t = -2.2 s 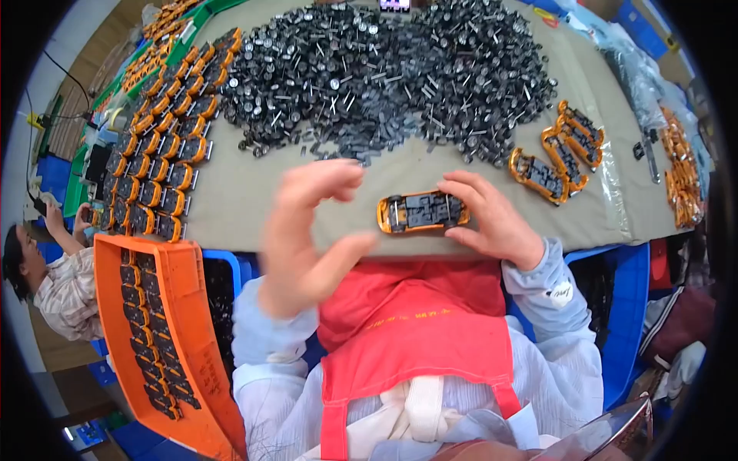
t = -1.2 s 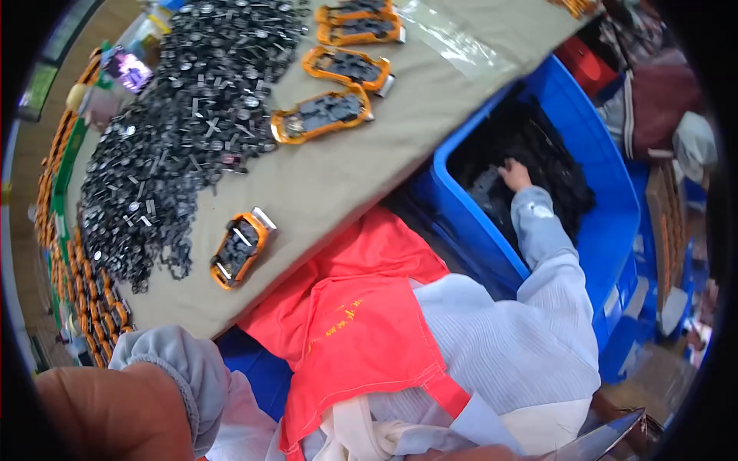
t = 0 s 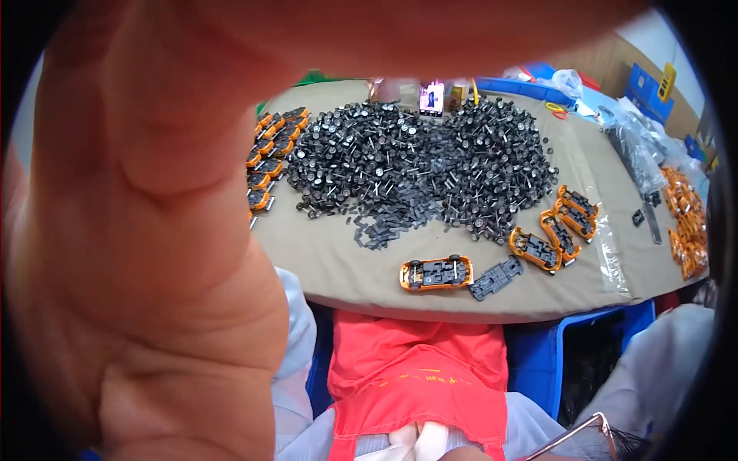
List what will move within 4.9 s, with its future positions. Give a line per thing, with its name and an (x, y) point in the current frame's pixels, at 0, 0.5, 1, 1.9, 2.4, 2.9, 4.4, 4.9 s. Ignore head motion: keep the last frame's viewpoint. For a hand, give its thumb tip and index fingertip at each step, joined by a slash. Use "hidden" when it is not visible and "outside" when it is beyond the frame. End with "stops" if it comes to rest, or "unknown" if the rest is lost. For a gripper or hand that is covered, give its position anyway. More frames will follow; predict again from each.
black car base plate: (496, 278) (496, 278) (496, 278) (496, 278) (496, 278) (496, 278) (453, 279) (486, 258)

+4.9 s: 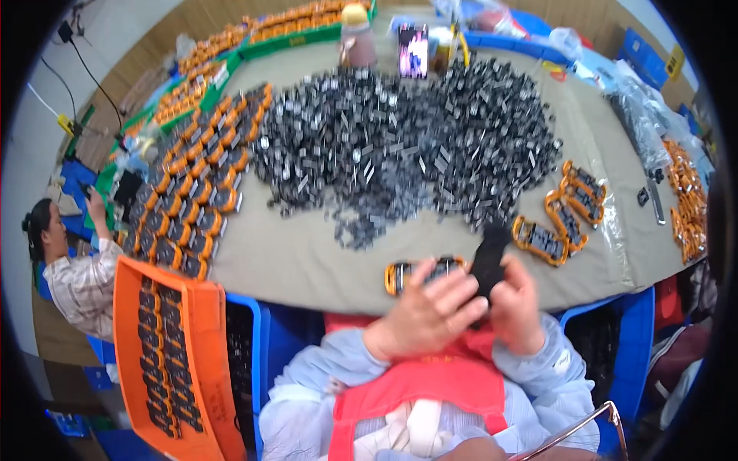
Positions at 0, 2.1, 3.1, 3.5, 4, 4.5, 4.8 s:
orange toy car body: (422, 275) (446, 240) hidden hidden hidden hidden hidden
black car base plate: (488, 265) (446, 240) hidden hidden hidden hidden hidden
orange toy car body: (540, 241) hidden hidden (526, 236) (535, 245) (500, 263) (475, 271)
left hand: (459, 311)/(469, 289) (417, 268)/(405, 251) (198, 421)/(204, 422) (151, 320)/(145, 310) (416, 205)/(419, 195) (435, 228)/(436, 223) (415, 255)/(412, 249)
right hand: (487, 293)/(485, 267) (477, 248)/(470, 238) (414, 262)/(407, 256) (522, 250)/(522, 235) (543, 268)/(549, 242) (509, 288)/(514, 259) (486, 296)/(488, 267)

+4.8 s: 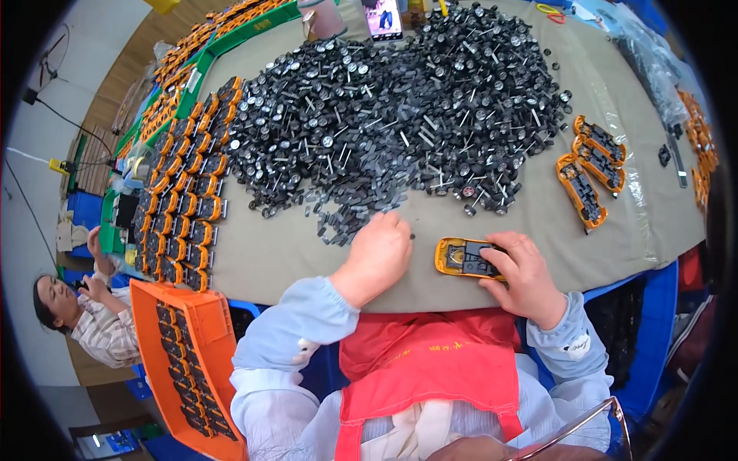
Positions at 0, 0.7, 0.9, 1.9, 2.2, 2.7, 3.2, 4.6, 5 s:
orange toy car body: (474, 258) (463, 261) (461, 260) (448, 260) (450, 259) (450, 259) (450, 259) (431, 263) (432, 265)
left hand: (410, 239)/(405, 233) (397, 267)/(410, 258) (398, 266)/(410, 256) (401, 279)/(415, 273) (376, 255)/(380, 249) (345, 164)/(349, 161) (348, 173)/(354, 166) (406, 287)/(399, 256) (404, 287)/(409, 250)
right hand: (490, 282)/(490, 252) (485, 283)/(479, 252) (483, 281)/(475, 252) (477, 276)/(458, 251) (458, 229)/(450, 201) (441, 171)/(429, 145) (533, 259)/(528, 227) (482, 274)/(479, 240) (479, 283)/(471, 244)

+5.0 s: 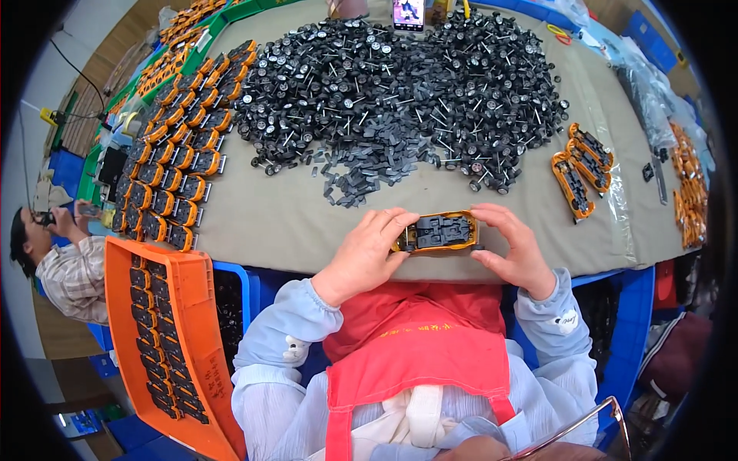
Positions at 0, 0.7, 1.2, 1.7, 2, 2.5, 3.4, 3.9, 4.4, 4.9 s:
orange toy car body: (438, 232) (430, 232) (418, 224) (419, 221) (419, 221) (419, 221) (426, 233) (425, 233) (433, 229) (440, 232)
black car base plate: hidden hidden hidden (613, 268) (511, 233) (475, 236) (423, 230) (423, 230) (432, 226) (440, 228)
axle with two black wheels: (476, 233) (454, 229) (454, 229) (454, 229) hidden hidden hidden hidden (451, 223) hidden
axle with two black wheels: (407, 236) (405, 233) (398, 223) (398, 223) (398, 223) (398, 223) hidden hidden hidden hidden
left hand: (406, 255)/(417, 215) (395, 246)/(413, 206) (386, 255)/(396, 201) (407, 239)/(406, 206) (481, 241)/(484, 215) (463, 259)/(460, 226) (405, 252)/(410, 193) (405, 252)/(411, 194) (414, 251)/(422, 210) (422, 248)/(434, 225)
right hand: (480, 254)/(477, 213) (593, 253)/(596, 240) (544, 293)/(546, 293) (606, 282)/(606, 274) (522, 245)/(519, 233) (484, 261)/(499, 232) (447, 246)/(432, 222) (450, 245)/(432, 219) (461, 248)/(455, 200) (454, 250)/(453, 208)

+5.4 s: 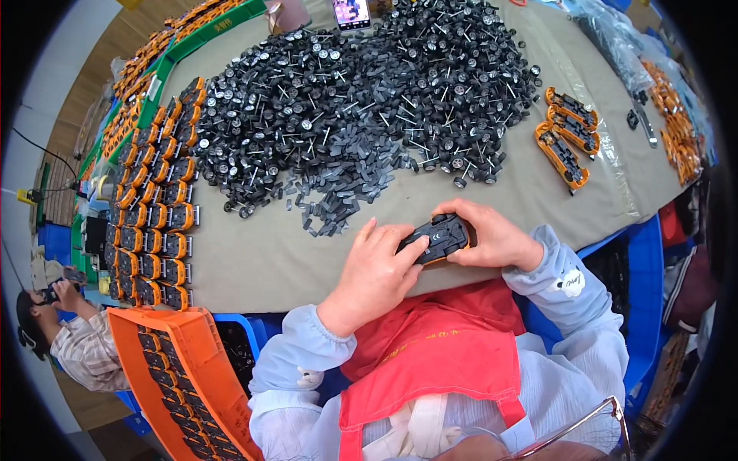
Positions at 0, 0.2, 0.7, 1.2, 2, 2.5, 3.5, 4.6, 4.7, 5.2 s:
orange toy car body: (436, 241) (442, 245) (437, 245) (435, 249) (435, 250) (434, 244) (430, 233) (431, 231) (429, 235) (422, 226)
black car base plate: (435, 239) (441, 243) (438, 243) (435, 247) (435, 250) (433, 244) (430, 233) (427, 233) (425, 234) (421, 227)
axle with two black wheels: hidden hidden hidden hidden hidden hidden hidden (457, 222) (454, 226) (464, 236)
left hand: (417, 267)/(427, 240) (417, 275)/(430, 243) (415, 278)/(425, 244) (415, 275)/(423, 229) (422, 272)/(422, 231) (421, 272)/(418, 234) (422, 260)/(413, 222) (422, 259)/(406, 221) stops
right hand: (455, 257)/(441, 213) (457, 261)/(437, 216) (449, 246)/(442, 223) (450, 272)/(439, 222) (450, 269)/(441, 223) (454, 264)/(439, 219) (444, 257)/(431, 209) (447, 254)/(440, 204) (445, 255)/(440, 206) (482, 244)/(478, 237)

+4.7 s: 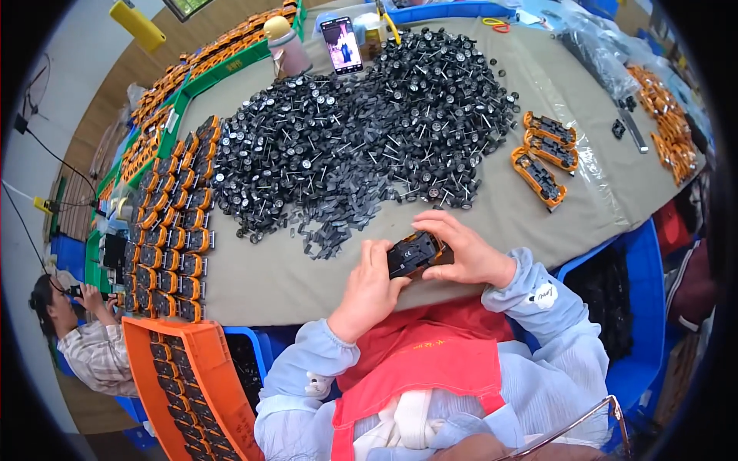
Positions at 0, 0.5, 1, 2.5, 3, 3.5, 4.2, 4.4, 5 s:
orange toy car body: (413, 256) (409, 249) (401, 262) (392, 271) (388, 268) (381, 270) (371, 272) (369, 271) (391, 266)
black car base plate: (408, 255) (405, 249) (397, 263) (393, 272) (385, 269) (371, 272) (367, 271) (366, 270) (389, 265)
axle with two black wheels: hidden hidden hidden (384, 134) (442, 246) (404, 261) stops
left hand: (406, 278)/(390, 244) (405, 275)/(389, 243) (399, 286)/(384, 251) (389, 294)/(380, 259) (379, 294)/(370, 259) (370, 295)/(357, 257) (365, 298)/(349, 257) (367, 297)/(352, 258) (386, 287)/(372, 256)
right hand: (427, 272)/(419, 229) (457, 261)/(452, 255) unknown

